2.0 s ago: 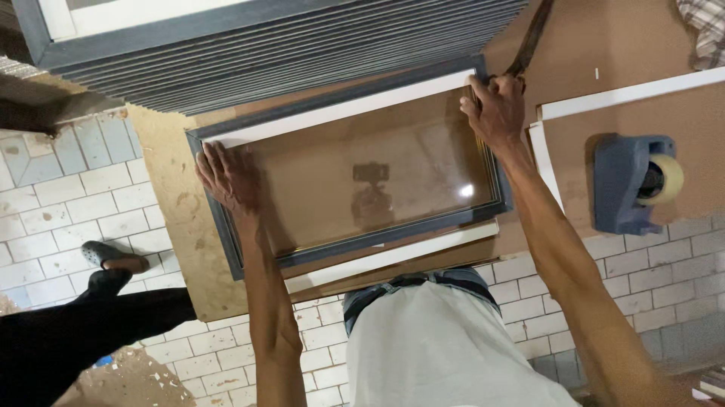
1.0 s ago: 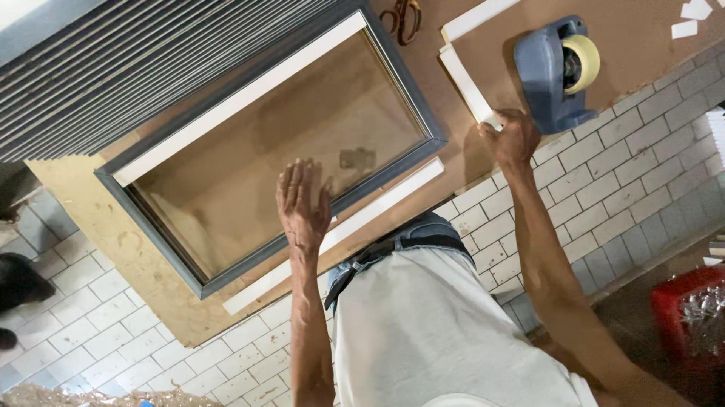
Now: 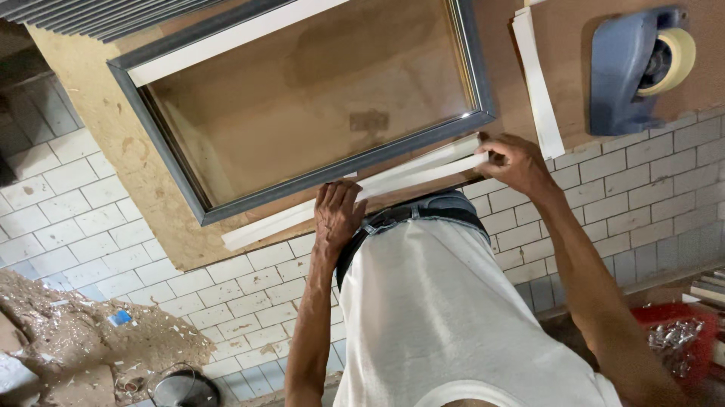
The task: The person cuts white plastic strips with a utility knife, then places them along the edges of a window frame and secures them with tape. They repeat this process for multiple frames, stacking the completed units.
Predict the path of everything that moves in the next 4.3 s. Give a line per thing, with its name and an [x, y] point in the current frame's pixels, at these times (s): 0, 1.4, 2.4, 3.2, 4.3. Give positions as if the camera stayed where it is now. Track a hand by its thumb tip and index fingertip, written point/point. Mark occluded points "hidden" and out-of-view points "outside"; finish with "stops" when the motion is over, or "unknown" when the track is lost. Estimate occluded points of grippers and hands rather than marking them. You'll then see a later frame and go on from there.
long white plastic strip: [357, 189] [337, 161] [341, 169] [338, 149] [345, 153]
long white plastic strip: [368, 192] [338, 197] [349, 193] [359, 191] [359, 191]
short white plastic strip: [537, 85] [537, 85] [537, 85] hidden [547, 73]
left hand: [364, 200]/[358, 188] [442, 146]/[436, 122] [439, 141]/[430, 120] [442, 118]/[432, 90] [247, 192]/[210, 192]
right hand: [476, 168]/[477, 152] [471, 133]/[470, 112] [482, 137]/[487, 111] [504, 108]/[518, 87] [532, 132]/[550, 108]

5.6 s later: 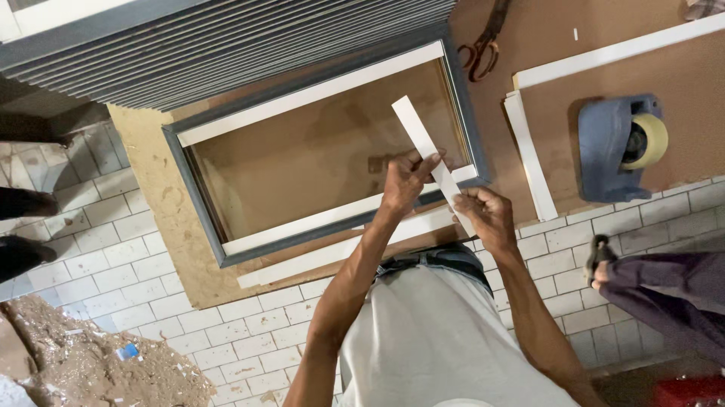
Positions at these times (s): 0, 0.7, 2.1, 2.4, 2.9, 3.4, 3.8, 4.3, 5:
short white plastic strip: [434, 164] [443, 121] [452, 113] [452, 113] [452, 113] [452, 113] [452, 113] [448, 101] [448, 90]
piece of clear tape: hidden hidden hidden hidden [613, 208] [478, 154] [453, 114] [425, 69] hidden
left hand: [437, 155]/[443, 153] [454, 118]/[440, 76] [443, 197]/[447, 183] [461, 204]/[465, 192] [463, 207]/[465, 198] [477, 167]/[472, 151] [425, 122]/[428, 115] [420, 69]/[424, 62] [421, 56]/[425, 51]
right hand: [457, 201]/[455, 197] [457, 167]/[464, 161] [623, 202]/[618, 198] [603, 213]/[600, 207] [603, 220]/[598, 208] [505, 181]/[487, 171] [476, 135]/[480, 107] [443, 128]/[442, 101] [442, 131]/[442, 103]

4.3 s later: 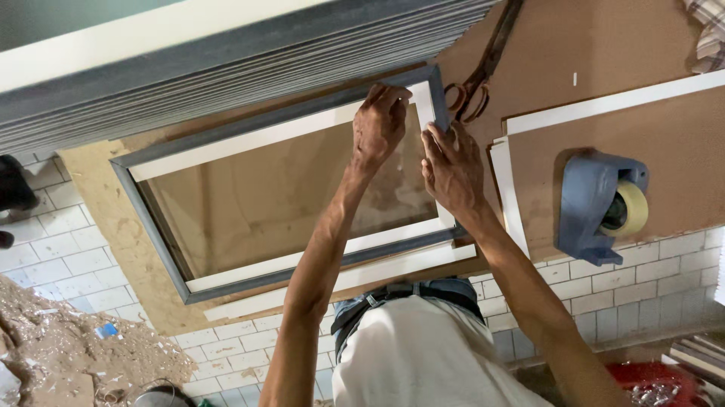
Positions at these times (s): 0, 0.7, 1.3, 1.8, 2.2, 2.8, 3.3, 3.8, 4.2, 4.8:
short white plastic strip: [431, 141] [430, 134] [438, 171] [447, 171] stops
left hand: [403, 98]/[408, 92] [405, 83]/[409, 78] [409, 88]/[412, 80] [410, 125]/[405, 98] [419, 129]/[412, 106] [419, 127]/[412, 94] [424, 107]/[410, 62] [432, 131]/[426, 87] [410, 214]/[415, 201] [413, 258]/[395, 247]
right hand: [425, 160]/[426, 132] [424, 162]/[426, 133] [426, 142]/[422, 100] [424, 126]/[417, 89] [418, 113]/[403, 84] [435, 103]/[431, 58] [511, 234]/[522, 206] [607, 274]/[616, 258] [594, 237]/[586, 226] [582, 254]/[582, 247]

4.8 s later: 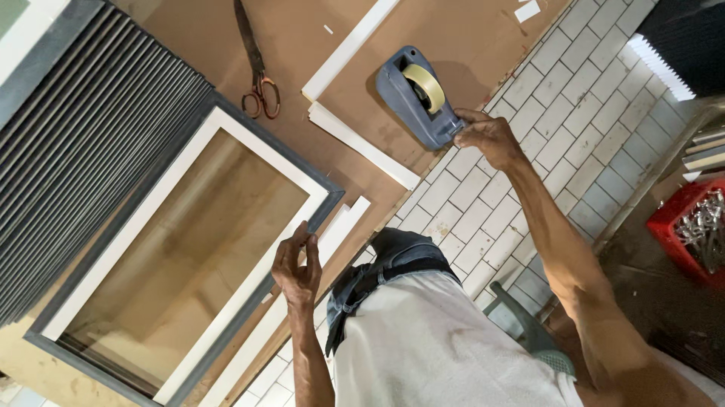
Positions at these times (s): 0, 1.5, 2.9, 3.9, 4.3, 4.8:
piece of clear tape: hidden [345, 201] [319, 180] hidden hidden hidden
left hand: [311, 238]/[285, 239] [335, 212]/[331, 206] [318, 201]/[321, 180] [333, 186]/[319, 171] [336, 190]/[318, 166] [335, 184]/[312, 165]
right hand: [459, 141]/[456, 136] [366, 209]/[351, 178] [351, 201]/[350, 198] [355, 198]/[349, 194] [427, 188]/[425, 178] [478, 114]/[483, 98]

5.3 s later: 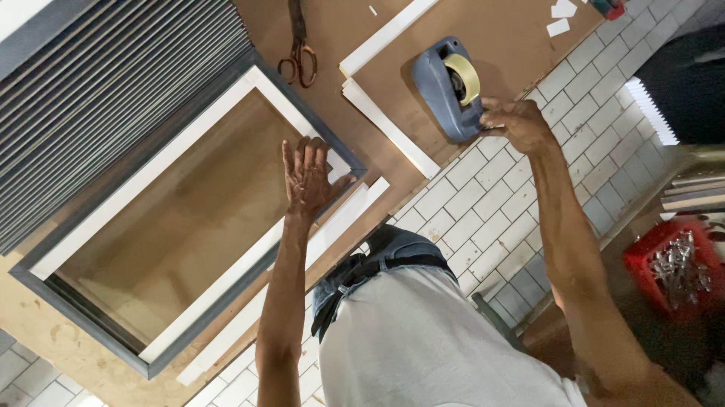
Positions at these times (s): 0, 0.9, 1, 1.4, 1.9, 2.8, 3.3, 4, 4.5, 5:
short white plastic strip: [390, 129] [390, 129] [390, 129] [390, 129] [387, 122] [392, 131] [172, 256] [116, 317] [109, 316] [82, 333]
piece of clear tape: hidden hidden [391, 172] [285, 226] [213, 287] [281, 212] [154, 258] hidden hidden hidden
left hand: [356, 177]/[328, 141] [400, 186]/[392, 168] [389, 189]/[382, 172] [284, 239]/[274, 238] [217, 296]/[208, 295] [302, 237]/[278, 220] [221, 267]/[164, 262] [119, 292]/[73, 303] [85, 284]/[51, 288] [64, 302]/[32, 306]
right hand: [486, 117]/[483, 116] [444, 170]/[440, 160] [409, 181]/[399, 169] [306, 225]/[289, 218] [404, 146]/[419, 124] [409, 153]/[409, 152] [247, 273]/[243, 264] [186, 313]/[186, 294] [170, 308]/[181, 302] [137, 318]/[145, 315]

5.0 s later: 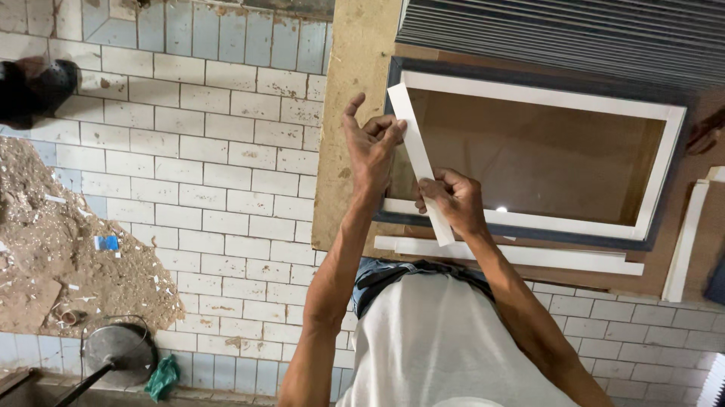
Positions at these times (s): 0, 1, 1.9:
short white plastic strip: [420, 165] [399, 144] [402, 142]
left hand: [400, 124]/[363, 98] [345, 143]/[312, 130] [385, 113]/[357, 79]
right hand: [423, 184]/[419, 185] [396, 182]/[403, 165] [389, 142]/[401, 103]

